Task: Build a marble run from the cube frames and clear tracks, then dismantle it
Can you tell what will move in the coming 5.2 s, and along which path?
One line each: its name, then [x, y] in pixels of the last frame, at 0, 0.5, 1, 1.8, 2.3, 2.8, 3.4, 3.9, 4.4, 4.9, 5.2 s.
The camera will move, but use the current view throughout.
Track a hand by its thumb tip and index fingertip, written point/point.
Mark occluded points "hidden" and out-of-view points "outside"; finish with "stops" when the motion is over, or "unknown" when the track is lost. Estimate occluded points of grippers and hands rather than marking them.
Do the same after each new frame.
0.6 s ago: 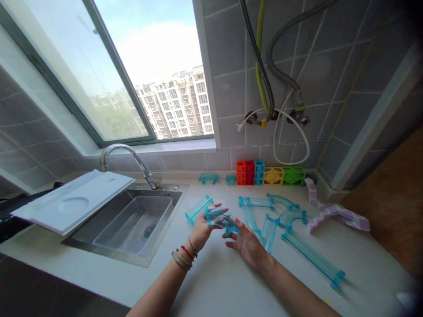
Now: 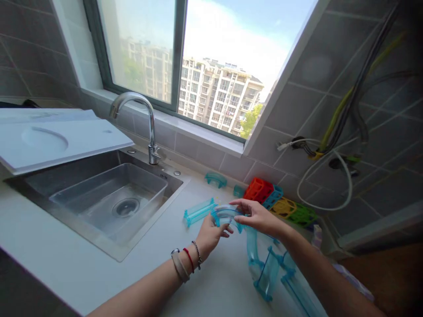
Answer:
small curved clear blue track: [228, 212] [218, 172] [217, 171] [216, 172] [217, 173] [217, 173] [215, 172] [218, 174] stops
left hand: [233, 223]/[230, 216] [236, 233]/[235, 232] [236, 236]/[237, 234] [237, 237]/[238, 234] [236, 238]/[238, 234] [236, 238]/[239, 236] [237, 239]/[239, 236] [237, 239]/[239, 236] [238, 239]/[239, 237] [244, 263]/[248, 264] [229, 256]/[234, 255]
right hand: [234, 219]/[229, 205] [222, 174]/[220, 166] [221, 175]/[220, 167] [225, 175]/[225, 174] [226, 179]/[228, 177] [226, 178]/[226, 177] [224, 181]/[224, 174] [231, 183]/[227, 174] [235, 194]/[233, 187] [275, 289]/[266, 279] [250, 303]/[243, 303]

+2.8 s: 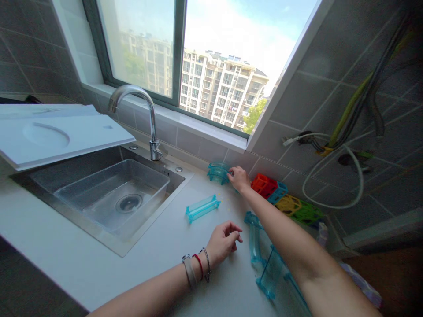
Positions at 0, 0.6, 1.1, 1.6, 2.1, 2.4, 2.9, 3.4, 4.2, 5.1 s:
short straight clear blue track: [203, 209] [203, 209] [203, 209] [203, 209] [203, 209] [203, 209] [206, 206] [198, 190] stops
curved clear blue track: [254, 240] [254, 240] [254, 240] [254, 240] [254, 240] [254, 240] [254, 240] [254, 240] [255, 244] [246, 222]
left hand: [239, 235]/[242, 233] [240, 236]/[242, 233] [240, 236]/[242, 233] [241, 236]/[242, 234] [247, 260]/[251, 261] [232, 252]/[237, 251] [199, 209]/[200, 195] [196, 195]/[192, 184] [265, 236]/[250, 228] [252, 223]/[249, 212]
right hand: [229, 174]/[229, 173] [227, 178]/[227, 170] [234, 179]/[230, 170] [238, 191]/[237, 183] [279, 288]/[269, 277] [253, 301]/[246, 301] [245, 311]/[236, 308] [243, 306]/[234, 305] [242, 301]/[234, 300] [242, 305]/[235, 308]

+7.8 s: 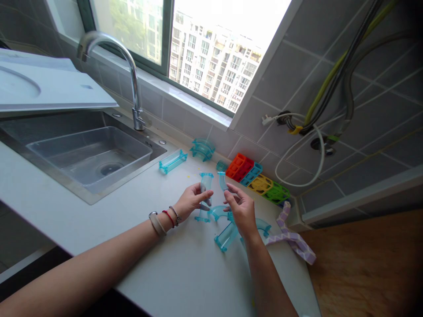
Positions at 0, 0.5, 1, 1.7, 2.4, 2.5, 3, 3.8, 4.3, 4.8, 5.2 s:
curved clear blue track: [225, 191] [216, 190] [219, 189] [220, 190] [218, 191] [218, 191] [228, 190] [209, 194] stops
left hand: [214, 191]/[209, 194] [214, 195]/[207, 198] [209, 187]/[211, 185] [211, 189]/[210, 181] [210, 188]/[204, 174] [211, 188]/[205, 174] [201, 182]/[204, 182] [209, 187]/[215, 184] [209, 185]/[217, 184] [208, 187]/[216, 186] [211, 189]/[216, 187]
right hand: [226, 192]/[226, 184] [216, 198]/[219, 187] [219, 194]/[222, 185] [226, 191]/[223, 186] [220, 193]/[217, 188] [220, 194]/[216, 188] [230, 190]/[226, 188] [209, 199]/[212, 189] [210, 198]/[214, 187] [208, 200]/[211, 189] [207, 201]/[211, 190]

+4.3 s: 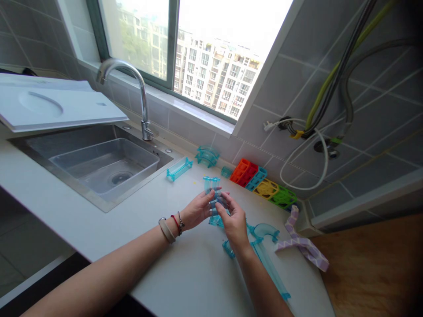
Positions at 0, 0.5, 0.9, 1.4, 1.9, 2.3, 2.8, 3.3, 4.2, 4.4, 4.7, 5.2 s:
curved clear blue track: [211, 200] [210, 199] [211, 200] [210, 201] [219, 194] [219, 178] [208, 185] stops
curved clear blue track: [217, 199] [216, 199] [214, 200] [213, 201] [221, 193] [220, 176] [210, 182] stops
left hand: [216, 191]/[223, 189] [215, 192]/[223, 191] [218, 195]/[222, 192] [218, 196]/[220, 195] [220, 200]/[220, 192] [222, 205]/[220, 197] [225, 212]/[227, 212] stops
right hand: [218, 203]/[221, 193] [216, 205]/[218, 194] [215, 207]/[217, 195] [211, 210]/[213, 198] [221, 205]/[225, 193] [222, 184]/[224, 175] [213, 191]/[212, 182] [215, 188]/[214, 184] [211, 186]/[212, 183] [211, 186]/[212, 179] [210, 186]/[210, 179] [217, 190]/[219, 177]

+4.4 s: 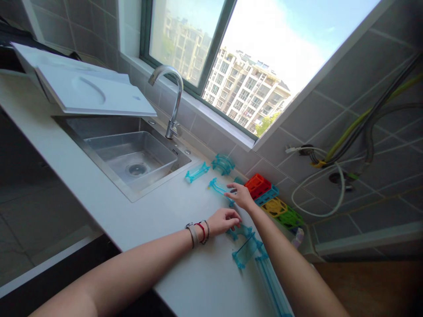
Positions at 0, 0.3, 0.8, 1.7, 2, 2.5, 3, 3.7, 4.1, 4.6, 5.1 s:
long straight clear blue track: [245, 252] [245, 252] [245, 252] [245, 252] [245, 252] [245, 252] [245, 252] [239, 240] [238, 269] [205, 316] [204, 314]
long straight clear blue track: [272, 284] [272, 284] [272, 284] [272, 284] [272, 284] [272, 284] [272, 284] [272, 284] [272, 284] [255, 299] outside
left hand: [241, 223]/[242, 224] [241, 223]/[242, 224] [240, 223]/[242, 224] [239, 223]/[240, 220] [242, 237]/[241, 228] [236, 235]/[235, 234] [218, 242]/[213, 225] [245, 243]/[251, 234] [261, 269]/[256, 246] [224, 306]/[218, 276] [224, 301]/[218, 270]
right hand: [225, 194]/[226, 187] [224, 194]/[225, 187] [231, 199]/[234, 186] [258, 203]/[258, 194] [258, 262]/[251, 256] [236, 263]/[236, 263] [232, 268]/[233, 264] [258, 258]/[254, 248] [255, 259]/[253, 247] [254, 276]/[254, 264] outside/[266, 297]

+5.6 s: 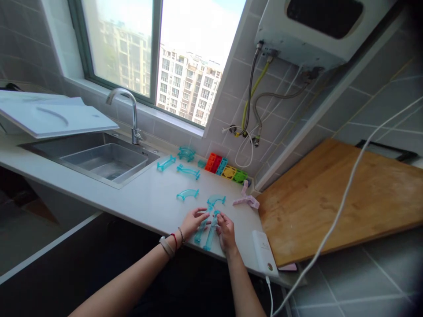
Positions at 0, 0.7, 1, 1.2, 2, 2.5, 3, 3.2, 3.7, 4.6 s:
long straight clear blue track: [202, 226] [204, 229] [204, 229] [204, 228] [146, 178] [150, 174] stops
long straight clear blue track: [211, 231] [210, 231] [210, 231] [210, 230] [148, 180] [151, 175] stops
left hand: [211, 214]/[208, 211] [212, 217]/[210, 212] [213, 219]/[211, 212] [213, 219]/[210, 212] [155, 175]/[152, 169] [160, 171]/[156, 165] [165, 167]/[160, 158] [179, 182]/[180, 175] [186, 199]/[186, 198] [183, 195]/[183, 196]
right hand: [219, 216]/[216, 212] [218, 216]/[216, 212] [218, 216]/[216, 212] [219, 216]/[216, 212] [218, 217]/[213, 215] [216, 216]/[211, 216] [215, 217]/[211, 216] [215, 217]/[210, 215] [214, 217]/[210, 216] [211, 198]/[214, 198]

